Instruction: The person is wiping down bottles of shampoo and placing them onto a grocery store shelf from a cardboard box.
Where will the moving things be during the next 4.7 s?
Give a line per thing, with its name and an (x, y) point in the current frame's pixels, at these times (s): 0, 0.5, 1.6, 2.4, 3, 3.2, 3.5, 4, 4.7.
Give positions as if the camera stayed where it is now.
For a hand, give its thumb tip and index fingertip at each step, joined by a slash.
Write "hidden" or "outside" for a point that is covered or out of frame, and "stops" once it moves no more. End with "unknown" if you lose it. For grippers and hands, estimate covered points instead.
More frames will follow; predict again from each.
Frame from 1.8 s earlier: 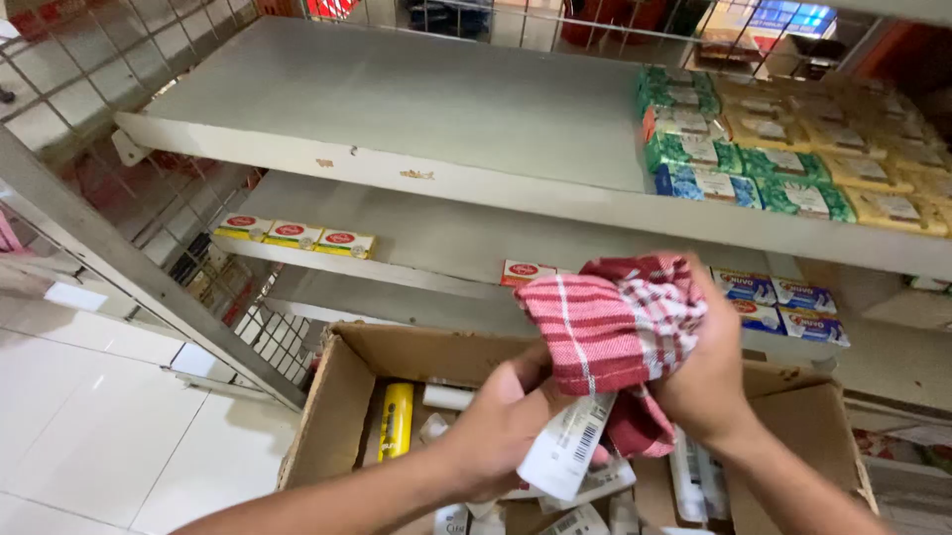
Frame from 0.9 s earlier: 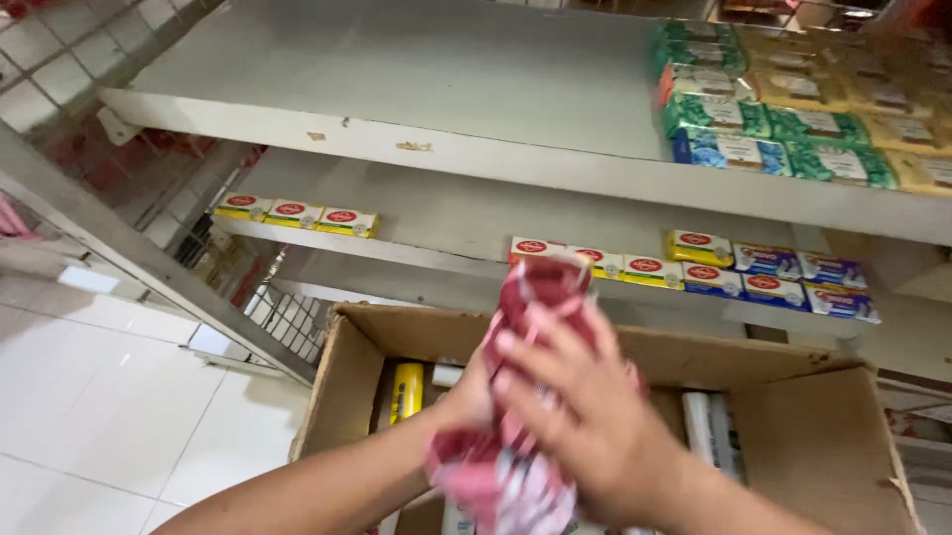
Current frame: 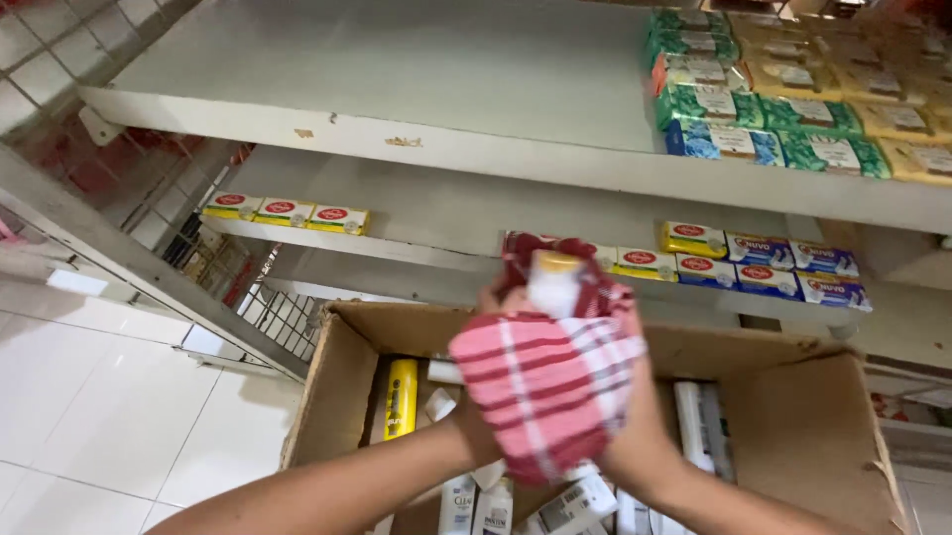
red and white checked cloth: (547, 372) (614, 407) (569, 413) (725, 335) (624, 320) (589, 355) (566, 369) (565, 373) (495, 380)
white Pantene bottle with black label: (553, 297) (566, 311) (495, 302) (593, 345) (592, 237) (562, 252) (494, 289) (484, 277) (458, 290)
left hand: (567, 379)/(568, 346) (535, 327)/(550, 317) (448, 264)/(505, 255) (545, 333)/(606, 322) (560, 374)/(536, 380) (503, 287)/(526, 257) (482, 279)/(516, 231) (479, 274)/(493, 229) (489, 295)/(446, 241)
right hand: (552, 385)/(622, 286) (553, 372)/(543, 334) (569, 429)/(552, 345) (581, 393)/(572, 342) (616, 335)/(605, 307) (592, 363)/(594, 289) (550, 389)/(558, 267) (580, 410)/(549, 330) (532, 403)/(525, 332)

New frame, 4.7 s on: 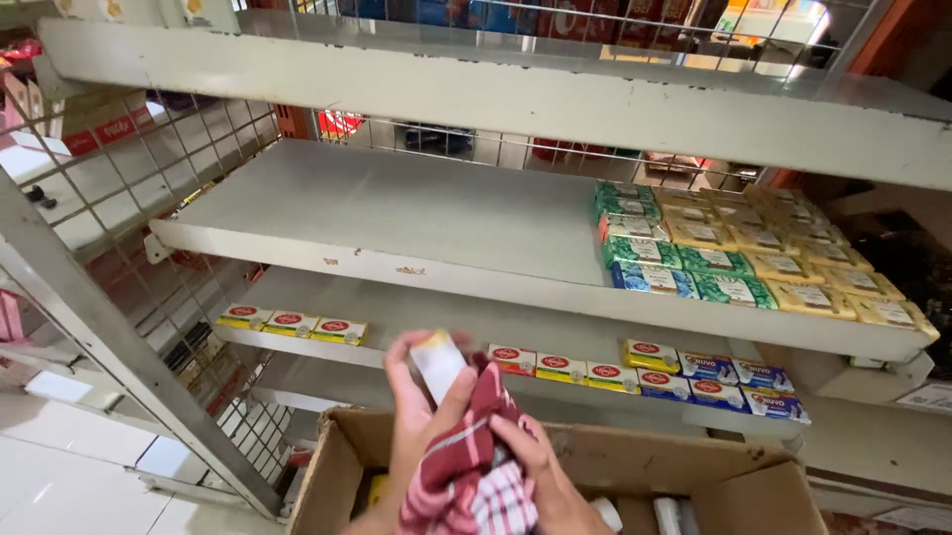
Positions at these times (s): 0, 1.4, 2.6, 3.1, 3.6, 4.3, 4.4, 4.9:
red and white checked cloth: (473, 464) (547, 419) (605, 377) (508, 432) (782, 246) (667, 212) stops
white Pantene bottle with black label: (443, 374) (518, 521) (544, 385) (482, 327) (508, 367) (322, 133) (271, 84) outside
right hand: (508, 488)/(501, 416) (529, 408)/(573, 329) (556, 416)/(562, 380) (546, 452)/(532, 395) (755, 251)/(823, 212) (344, 185)/(343, 147) (298, 116)/(290, 71) (222, 19)/(223, 4)

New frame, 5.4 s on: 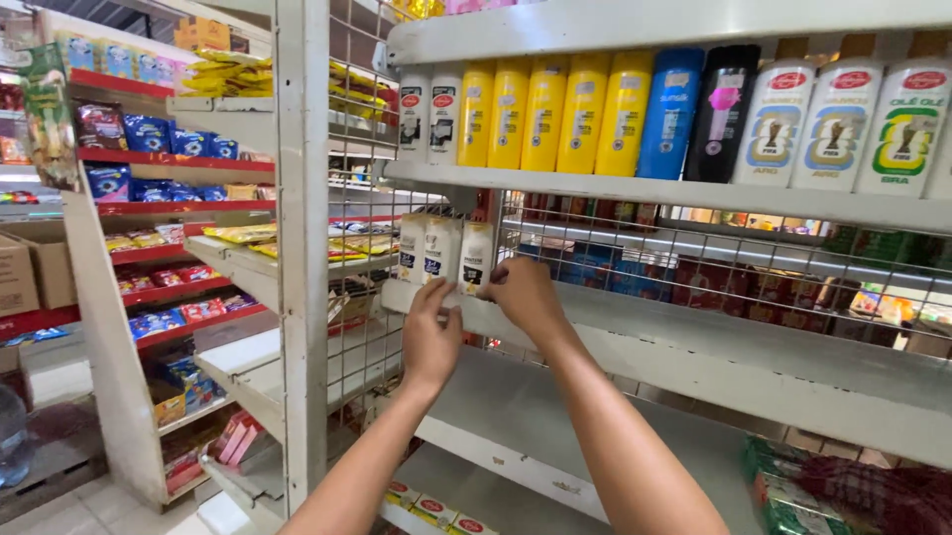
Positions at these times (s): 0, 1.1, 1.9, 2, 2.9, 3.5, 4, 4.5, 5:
left hand: (458, 307)/(458, 282) (464, 330)/(466, 288) (462, 329)/(464, 287) (462, 329)/(462, 287) outside outside outside outside outside
right hand: (480, 287)/(492, 281) (472, 293)/(494, 293) (469, 291)/(491, 289) (467, 291)/(489, 290) outside outside outside outside outside

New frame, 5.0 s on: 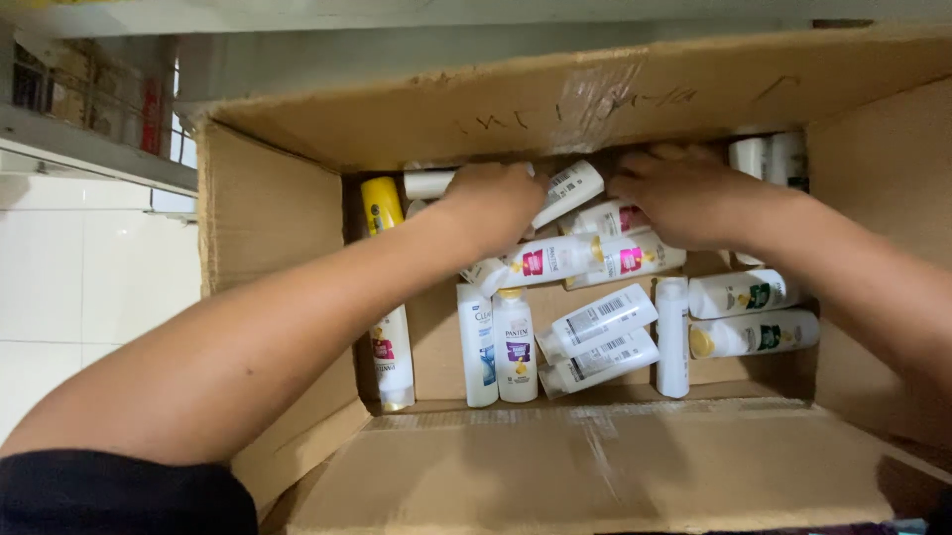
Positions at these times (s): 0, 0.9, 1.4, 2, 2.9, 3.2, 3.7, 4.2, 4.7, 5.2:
white Pantene bottle with purple label: (562, 192) (551, 203) (551, 203) (551, 203) (595, 182) (587, 189) (595, 200) (594, 248) outside outside
white Pantene bottle with pink label: (613, 218) (644, 215) stops
white Pantene bottle with green label: (598, 320) (598, 320) (562, 343) (579, 372) stops
white Pantene bottle with purple label: (599, 360) (599, 360) (599, 360) (629, 352) (589, 408) stops
white Pantene bottle with purple label: (748, 160) (748, 160) (748, 160) (748, 160) (763, 221) (766, 228) (778, 334) stops
left hand: (525, 236)/(526, 200) (488, 249)/(477, 237) (487, 344)/(490, 337) (581, 387)/(590, 345) (588, 215)/(594, 207) (546, 225)/(557, 218) (552, 220)/(558, 217) (550, 263)/(561, 222) unknown
right hand: (634, 218)/(607, 193) (717, 224)/(710, 194) (599, 341)/(547, 321) (701, 287)/(700, 272) (740, 211)/(736, 174) (762, 178)/(730, 160) (634, 217)/(618, 184) (636, 259)/(600, 215) (754, 135)/(682, 44) unknown

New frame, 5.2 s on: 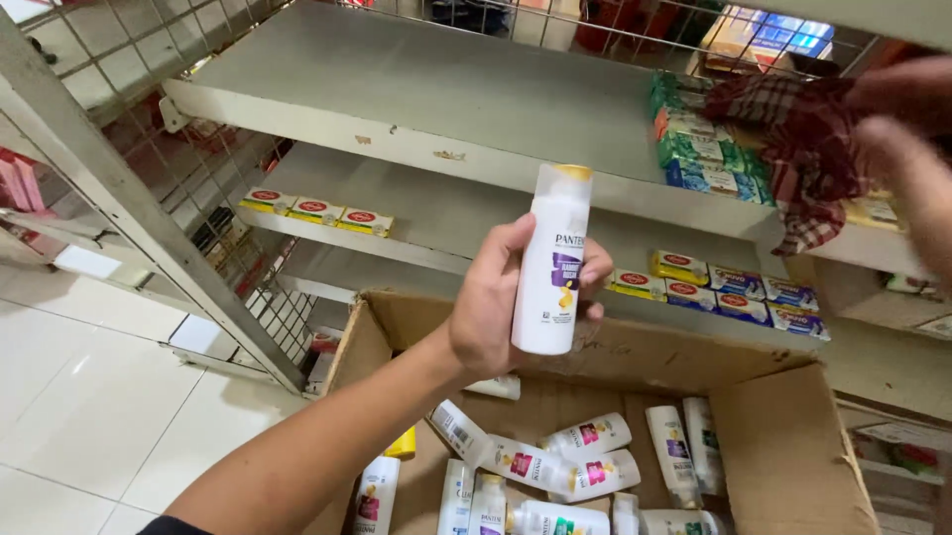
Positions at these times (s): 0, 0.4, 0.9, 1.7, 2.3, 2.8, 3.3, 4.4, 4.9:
red and white checked cloth: (800, 141) hidden hidden (507, 350) (608, 292) (583, 293) (655, 270) (640, 339) (636, 322)
white Pantene bottle with purple label: (553, 260) (544, 251) (550, 252) (558, 253) (535, 392) (562, 370) (588, 348) hidden (613, 376)
left hand: (525, 209)/(589, 253) (510, 216)/(560, 228) (558, 278)/(595, 281) (566, 246)/(608, 282) (542, 271)/(593, 274) (539, 286)/(592, 309) (581, 276)/(610, 257) (608, 305)/(627, 275) (615, 306)/(617, 272)

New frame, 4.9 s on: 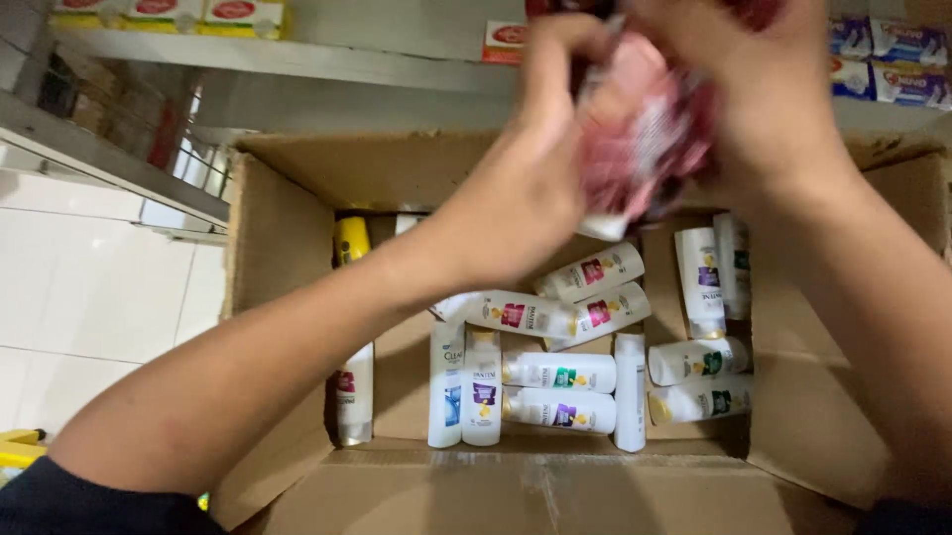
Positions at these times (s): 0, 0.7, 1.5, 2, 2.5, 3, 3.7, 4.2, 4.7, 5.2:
red and white checked cloth: (643, 119) (647, 33) outside (600, 66) (558, 150) (560, 143) (591, 116) (581, 106) (691, 60) outside
white Pantene bottle with purple label: (607, 208) (510, 3) (624, 188) (487, 78) (420, 61) (470, 43) (553, 14) outside (567, 42) (648, 93)
left hand: (604, 99)/(608, 28) outside (567, 120)/(526, 35) (480, 34)/(445, 9) (384, 25)/(423, 5) (481, 59)/outside (504, 30)/outside (443, 36)/outside (476, 101)/outside (592, 199)/(565, 87)
right hand: (650, 0)/outside (575, 110)/(614, 31) (653, 34)/outside (608, 135)/(633, 45) (541, 211)/(515, 164) (527, 133)/(544, 42) (537, 144)/(574, 41) (516, 178)/(486, 56) (536, 196)/(572, 69) (687, 59)/(695, 20)

